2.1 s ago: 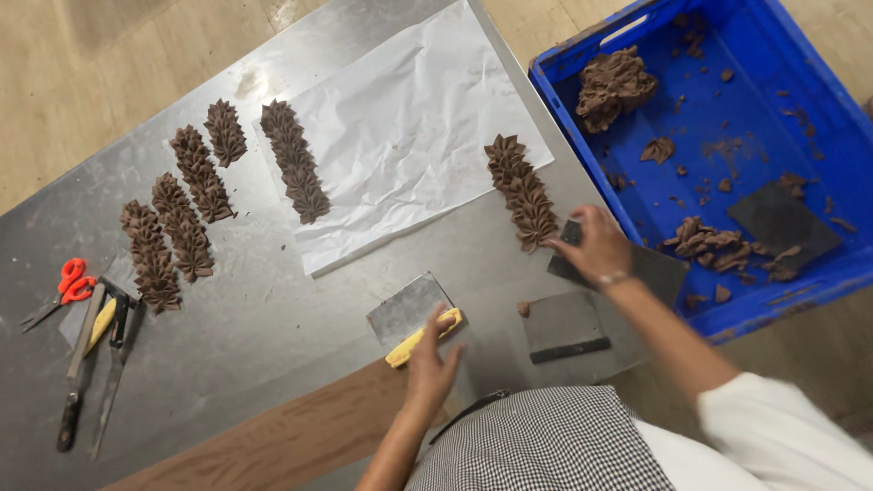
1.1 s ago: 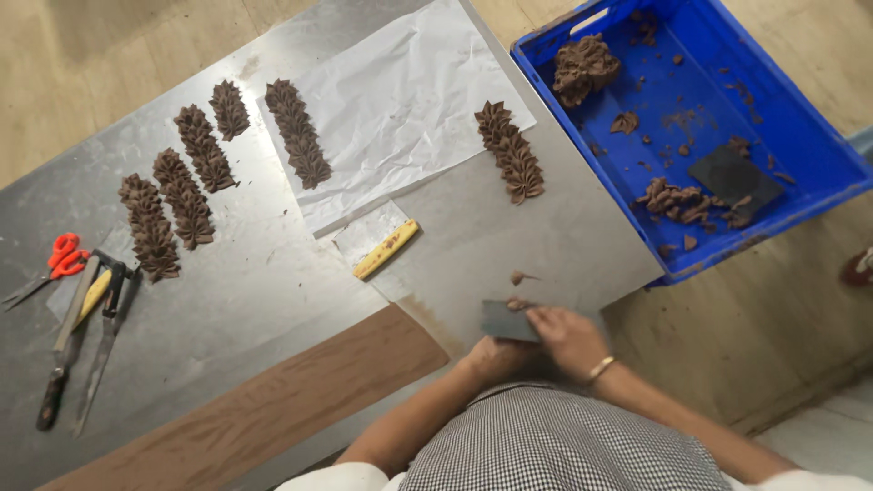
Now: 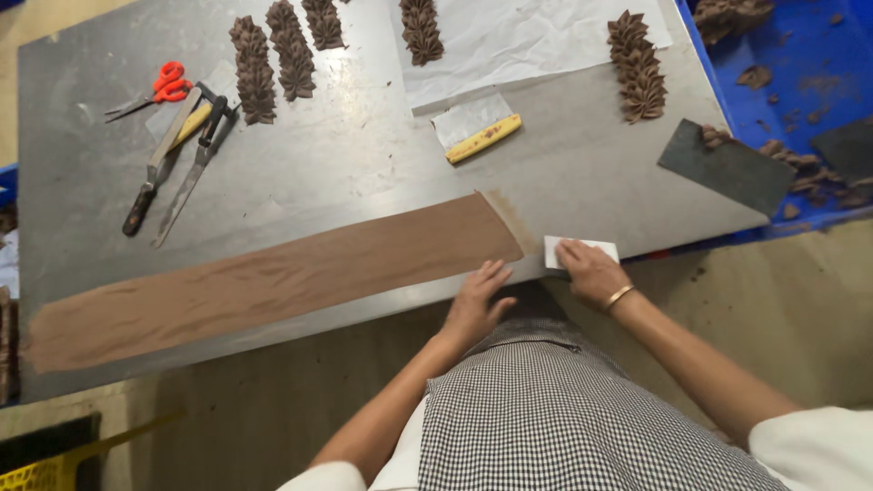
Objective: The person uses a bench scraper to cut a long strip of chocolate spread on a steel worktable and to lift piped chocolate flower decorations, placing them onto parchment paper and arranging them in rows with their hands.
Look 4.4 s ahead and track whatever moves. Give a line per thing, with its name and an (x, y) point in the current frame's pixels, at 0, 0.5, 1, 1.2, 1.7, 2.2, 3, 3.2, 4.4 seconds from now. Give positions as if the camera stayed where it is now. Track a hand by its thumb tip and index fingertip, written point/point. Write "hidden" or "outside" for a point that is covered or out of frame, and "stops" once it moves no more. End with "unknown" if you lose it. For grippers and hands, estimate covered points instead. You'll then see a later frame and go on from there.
yellow-handled bench scraper: (476, 128) (476, 128) (476, 128) (476, 128) (476, 128) (476, 128) (478, 159) (569, 268) (488, 184)
black-handled bench scraper: (580, 255) (550, 282) (543, 266) (536, 256) (525, 231) (536, 175) (606, 166) stops
left hand: (509, 302)/(505, 269) (515, 306)/(516, 280) (508, 286)/(511, 263) (502, 277)/(506, 255) (494, 261)/(495, 239) (477, 220)/(473, 193) (469, 313)/(438, 281) (531, 325)/(485, 272) (472, 223)/(457, 210)
right hand: (569, 279)/(557, 247) (536, 307)/(529, 271) (533, 289)/(520, 253) (528, 275)/(516, 245) (517, 259)/(504, 227) (528, 186)/(519, 175) (500, 175)/(477, 168) (586, 288)/(558, 272) (490, 203)/(469, 186)

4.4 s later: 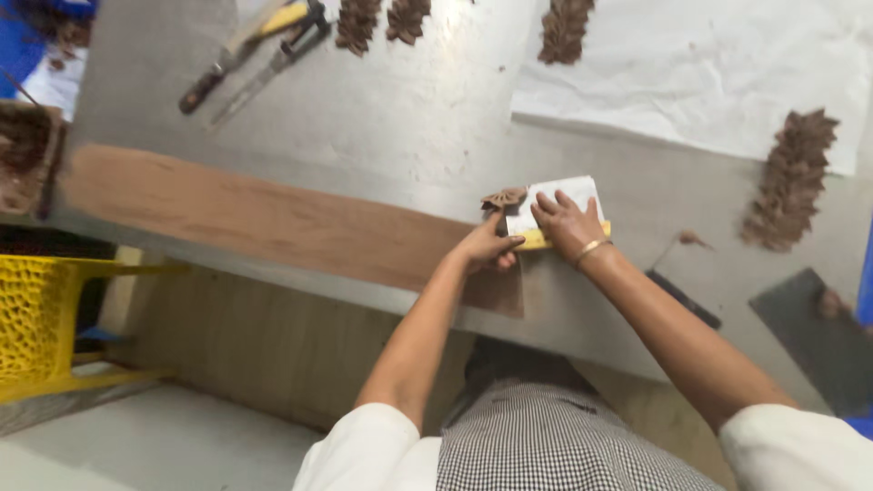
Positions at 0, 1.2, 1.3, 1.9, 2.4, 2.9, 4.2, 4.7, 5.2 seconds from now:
yellow-handled bench scraper: (557, 214) (556, 221) (556, 221) (556, 221) (556, 221) (537, 154) stops
black-handled bench scraper: (696, 282) (696, 282) (696, 282) (696, 282) (696, 282) (692, 281) (627, 309) (602, 331) (551, 354)
dark rectangular metal scraper plate: (821, 341) (821, 341) (821, 341) (821, 341) (821, 341) (821, 341) (649, 299) (751, 325) (751, 325)
chocolate flower: (503, 200) (558, 250) (560, 248) (569, 248) (661, 128) (674, 121) stops
left hand: (521, 242)/(512, 217) (536, 247)/(503, 203) (537, 247)/(508, 201) (533, 234)/(517, 201) (520, 246)/(511, 213) (511, 202)/(534, 161) (567, 350)/(596, 327) (425, 299)/(425, 277) (514, 339)/(528, 318)
right hand: (549, 230)/(536, 203) (555, 243)/(552, 236) (549, 244)/(548, 233) (545, 259)/(544, 253) (629, 159)/(659, 140) (655, 323)/(650, 293) (632, 291)/(642, 273) (584, 338)/(581, 305) (540, 338)/(545, 309)

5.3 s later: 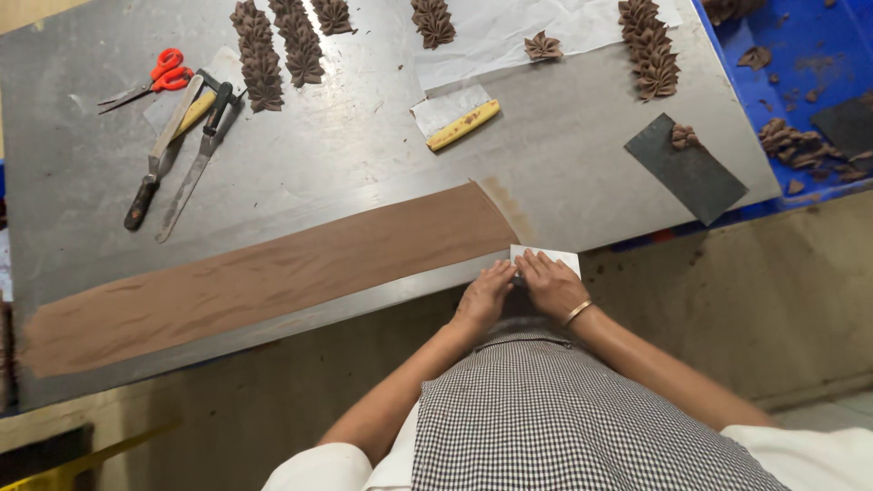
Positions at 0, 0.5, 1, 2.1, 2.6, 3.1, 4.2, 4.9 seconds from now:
yellow-handled bench scraper: (456, 116) (456, 116) (456, 116) (456, 116) (460, 133) (564, 280) (467, 191) (464, 173)
black-handled bench scraper: (544, 267) (545, 249) (528, 244) (584, 122) stops
chocolate flower: hidden hidden hidden hidden hidden hidden (424, 177) (434, 156)
left hand: (510, 287)/(514, 266) (505, 274)/(512, 254) (488, 264)/(497, 247) (411, 297)/(393, 272) (432, 316)/(390, 295) (542, 327)/(495, 265) (450, 215)/(437, 205) (414, 155)/(374, 172)
right hand: (531, 282)/(522, 257) (522, 275)/(521, 248) (515, 260)/(503, 239) (554, 159)/(554, 116) (460, 156)/(441, 147) (564, 307)/(536, 279) (472, 211)/(452, 177) (448, 170)/(440, 162)

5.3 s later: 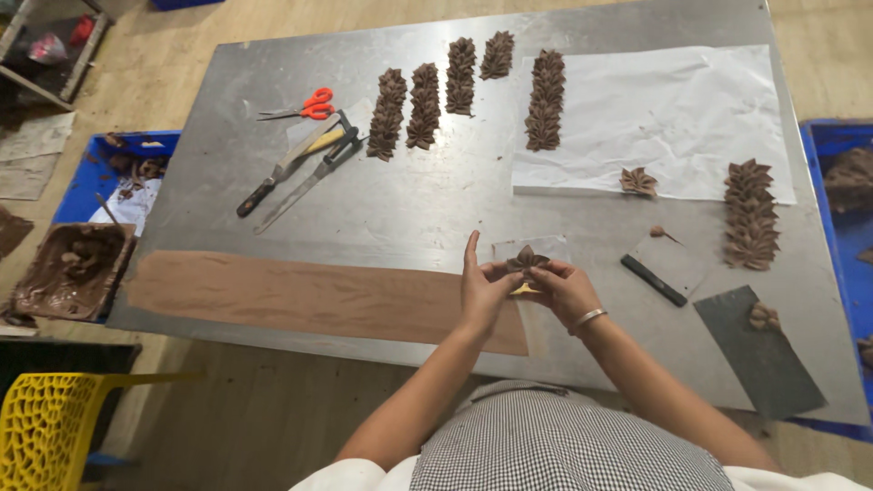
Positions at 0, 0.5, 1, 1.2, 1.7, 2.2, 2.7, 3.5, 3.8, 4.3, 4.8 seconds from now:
yellow-handled bench scraper: (532, 263) (532, 263) (529, 281) (511, 265) (498, 202) stops
black-handled bench scraper: (664, 267) (664, 267) (664, 267) (664, 267) (596, 338) (602, 336) (602, 336) (602, 371) (555, 388) (554, 388) (554, 365)
dark rectangular metal scraper plate: (758, 352) (758, 352) (758, 352) (758, 352) (758, 352) (773, 346) (620, 309) (716, 327) stops
chocolate flower: (527, 263) (586, 248) (639, 194) stops
left hand: (519, 272)/(474, 232) (523, 253)/(509, 243) (527, 318)/(538, 281) (514, 297)/(530, 267) (476, 314)/(486, 275) (429, 343)/(435, 311) (432, 356)/(442, 324) (515, 391)/(520, 357) (518, 402)/(529, 373) (511, 396)/(523, 371) (516, 366)/(527, 347)
right hand: (536, 270)/(530, 270) (580, 265)/(580, 261) (630, 223)/(667, 219) (653, 270)/(664, 260) (583, 363)/(570, 341) (776, 383)/(776, 355) (616, 302)/(618, 303) (590, 396)/(580, 361) (547, 411)/(544, 373) (538, 403)/(539, 372) (543, 373)/(539, 345)

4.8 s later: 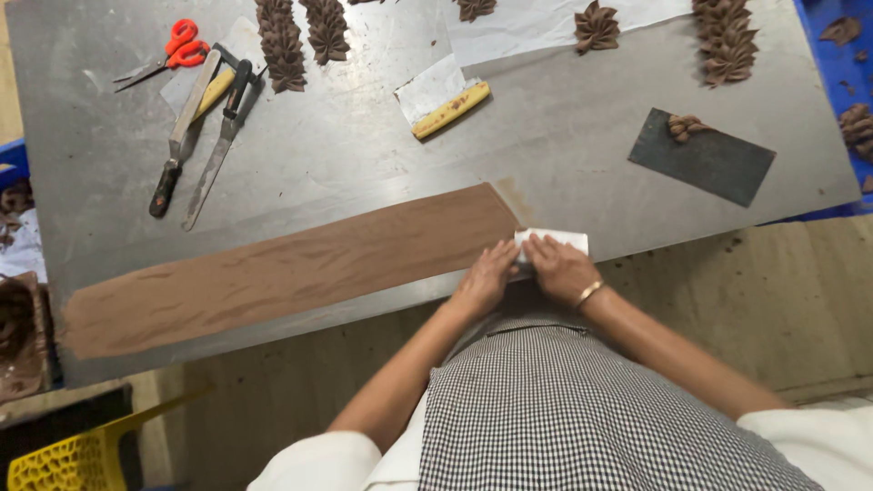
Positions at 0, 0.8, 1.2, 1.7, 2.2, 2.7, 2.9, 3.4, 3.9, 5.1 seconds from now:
yellow-handled bench scraper: (442, 97) (442, 97) (442, 97) (435, 103) (441, 95) (541, 173) (592, 253) (552, 268) (519, 196) (487, 167)
black-handled bench scraper: (551, 252) (530, 209) (584, 127) (642, 114) stops
chocolate flower: hidden hidden hidden hidden hidden hidden hidden hidden (469, 205) (478, 168)
left hand: (512, 267)/(517, 245) (493, 229)/(495, 211) (470, 198)/(458, 163) (436, 331)/(406, 307) (466, 319)/(438, 287) (479, 347)/(439, 317) (547, 311)/(498, 258) (533, 313)/(493, 248) (510, 239)/(484, 216) (473, 184)/(422, 162)
right hand: (540, 265)/(528, 239) (518, 235)/(506, 203) (572, 130)/(561, 112) (445, 132)/(419, 120) (460, 118)/(430, 109) (546, 193)/(523, 173) (592, 280)/(570, 248) (563, 292)/(534, 259) (516, 213)/(496, 196) (487, 170)/(481, 161)

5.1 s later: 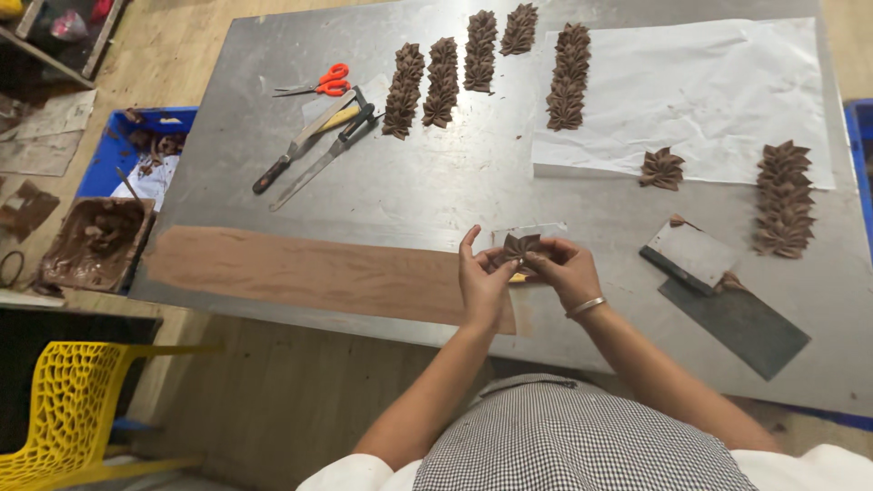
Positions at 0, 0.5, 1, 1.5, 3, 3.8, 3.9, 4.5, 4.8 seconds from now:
yellow-handled bench scraper: (532, 251) (532, 251) (525, 270) (502, 206) (507, 176) stops
black-handled bench scraper: (689, 256) (689, 256) (689, 256) (682, 253) (602, 335) (590, 348) (617, 352) (533, 368) (534, 369)
dark rectangular metal scraper plate: (734, 319) (734, 319) (734, 319) (734, 319) (671, 313) (746, 303) stops
chocolate flower: (521, 248) (549, 245) (650, 206) (660, 194) stops
left hand: (514, 261)/(479, 227) (528, 256)/(502, 224) (548, 304)/(550, 249) (508, 240)/(526, 206) (546, 375)/(578, 356) (404, 330)/(406, 303) (412, 334)/(414, 309) (501, 370)/(516, 348) (501, 371)/(515, 350)
right hand: (532, 254)/(530, 244) (546, 261)/(546, 242) (629, 226)/(637, 216) (657, 297)/(657, 268) (683, 327)/(680, 315) (575, 355)/(569, 328) (606, 357)/(603, 324) (520, 387)/(530, 348) (521, 389)/(530, 351)

